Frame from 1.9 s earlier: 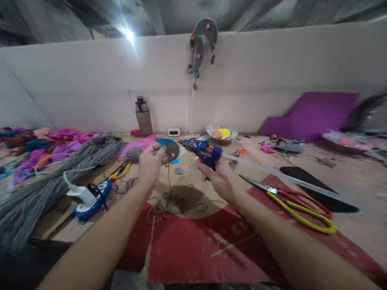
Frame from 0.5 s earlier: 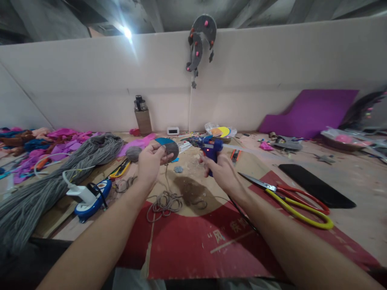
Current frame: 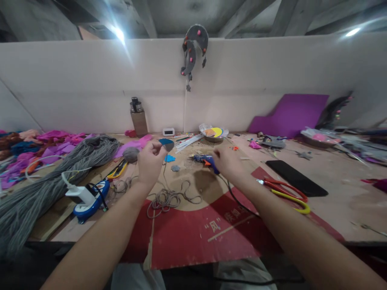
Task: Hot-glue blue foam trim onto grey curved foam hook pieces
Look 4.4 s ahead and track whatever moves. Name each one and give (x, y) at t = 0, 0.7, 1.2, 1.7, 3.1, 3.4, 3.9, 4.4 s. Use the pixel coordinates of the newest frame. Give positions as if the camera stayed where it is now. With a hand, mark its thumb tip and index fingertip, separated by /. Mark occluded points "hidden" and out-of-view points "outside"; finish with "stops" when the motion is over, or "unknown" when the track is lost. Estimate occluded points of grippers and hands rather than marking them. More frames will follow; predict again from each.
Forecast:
blue foam crescent wrapped in grey yarn: (167, 145) (178, 152) (178, 153) (179, 153) (182, 159) (182, 158) (180, 157) (178, 157)
left hand: (166, 148)/(162, 147) (177, 150)/(171, 152) (176, 151)/(169, 153) (175, 151)/(169, 153) (175, 153)/(175, 151) (178, 153)/(177, 152) (179, 154)/(178, 154) (179, 154)/(177, 156)
right hand: (205, 154)/(211, 158) (185, 151)/(186, 152) (187, 150)/(188, 151) (188, 149)/(189, 152) (188, 152)/(193, 154) (188, 152)/(194, 155) (186, 153)/(191, 156) (183, 153)/(187, 157)

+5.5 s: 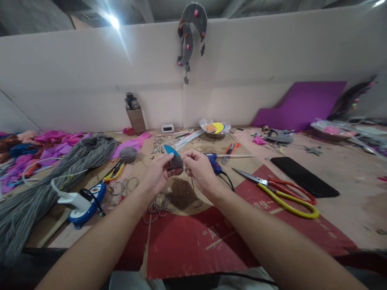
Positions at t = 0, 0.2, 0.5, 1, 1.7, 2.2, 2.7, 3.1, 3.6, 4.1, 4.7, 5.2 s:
blue hot glue gun: (212, 160) (212, 160) (212, 160) (212, 160) (212, 160) (212, 160) (212, 160) (212, 160) (200, 158) (197, 154) (194, 149) (189, 152)
blue foam crescent wrapped in grey yarn: (175, 160) (175, 158) (176, 157) (174, 158) (173, 159) (177, 160) (174, 158) (166, 151) (148, 142) (157, 148) (165, 150) (166, 151)
left hand: (175, 154)/(175, 156) (173, 153)/(175, 155) (172, 152)/(176, 154) (173, 153)/(174, 156) (172, 152)/(172, 156) (177, 156)/(177, 154) (173, 153)/(170, 153) (163, 148)/(159, 149) (145, 140)/(142, 142) (154, 145)/(151, 146) (164, 147)/(160, 148) (164, 148)/(161, 148)
right hand: (180, 156)/(184, 159) (181, 155)/(185, 158) (183, 153)/(187, 157) (180, 156)/(184, 159) (177, 160)/(172, 156) (180, 158)/(173, 155) (180, 158)/(172, 155) (173, 165)/(168, 163) (196, 159)/(199, 162) unknown

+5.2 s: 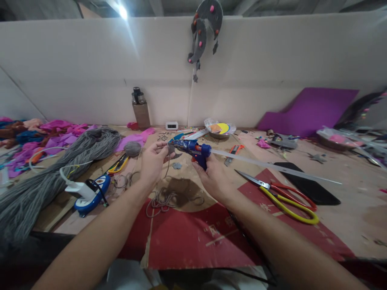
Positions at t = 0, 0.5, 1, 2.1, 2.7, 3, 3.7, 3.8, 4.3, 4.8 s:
blue hot glue gun: (196, 150) (196, 150) (197, 150) (202, 149) (204, 148) (207, 145) (210, 165) stops
right hand: (194, 161)/(192, 153) (195, 161)/(193, 153) (196, 161)/(194, 154) (200, 159)/(197, 148) (201, 159)/(201, 149) (202, 156)/(203, 151) (176, 150)/(180, 144) (172, 150)/(178, 144) (173, 155)/(175, 146) (177, 153)/(175, 146)

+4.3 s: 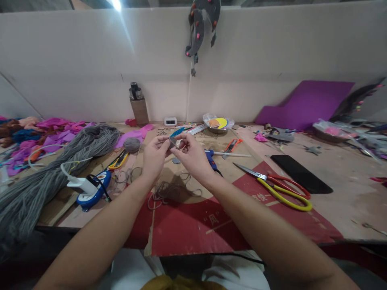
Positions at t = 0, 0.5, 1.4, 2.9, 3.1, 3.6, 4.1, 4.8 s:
blue foam crescent wrapped in grey yarn: (172, 140) (172, 141) (173, 142) (174, 145) (174, 145) (176, 143) (177, 143) (180, 145)
right hand: (173, 149)/(174, 140) (177, 147)/(175, 141) (175, 142)/(176, 145) (175, 142)/(178, 147) (178, 141)/(180, 145) (188, 136)/(188, 138) (186, 136)/(186, 140) (189, 137)/(193, 141)

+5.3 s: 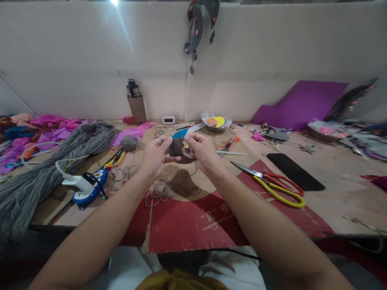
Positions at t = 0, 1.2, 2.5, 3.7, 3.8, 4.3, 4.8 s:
blue foam crescent wrapped in grey yarn: (177, 146) (175, 150) (164, 131) (181, 134) (181, 133) (175, 133) (178, 134)
left hand: (173, 138)/(173, 140) (177, 139)/(176, 142) (153, 131)/(152, 133) (170, 139)/(167, 142) (168, 137)/(166, 141) (160, 138)/(159, 139) (164, 137)/(162, 139)
right hand: (184, 135)/(186, 141) (180, 139)/(182, 145) (168, 160)/(165, 155) (187, 135)/(189, 141) (187, 135)/(188, 141) (201, 152)/(207, 155) (205, 158)/(208, 157)

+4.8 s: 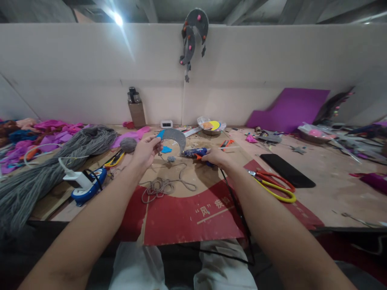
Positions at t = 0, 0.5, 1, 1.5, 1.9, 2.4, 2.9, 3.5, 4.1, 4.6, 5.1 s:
blue hot glue gun: (201, 154) (203, 129) (189, 138) (186, 140) (188, 139) (190, 138) (192, 137) (193, 136) (190, 138) (188, 139) (192, 137)
blue foam crescent wrapped in grey yarn: (175, 135) (174, 138) (176, 144) stops
right hand: (201, 159)/(203, 158) (198, 140)/(200, 135) (188, 151)/(186, 139) (188, 153)/(184, 139) (188, 151)/(185, 138) (190, 151)/(188, 135) (192, 149)/(190, 133) (192, 148)/(191, 133) (190, 150)/(188, 137) (189, 152)/(187, 140) (191, 149)/(190, 136)

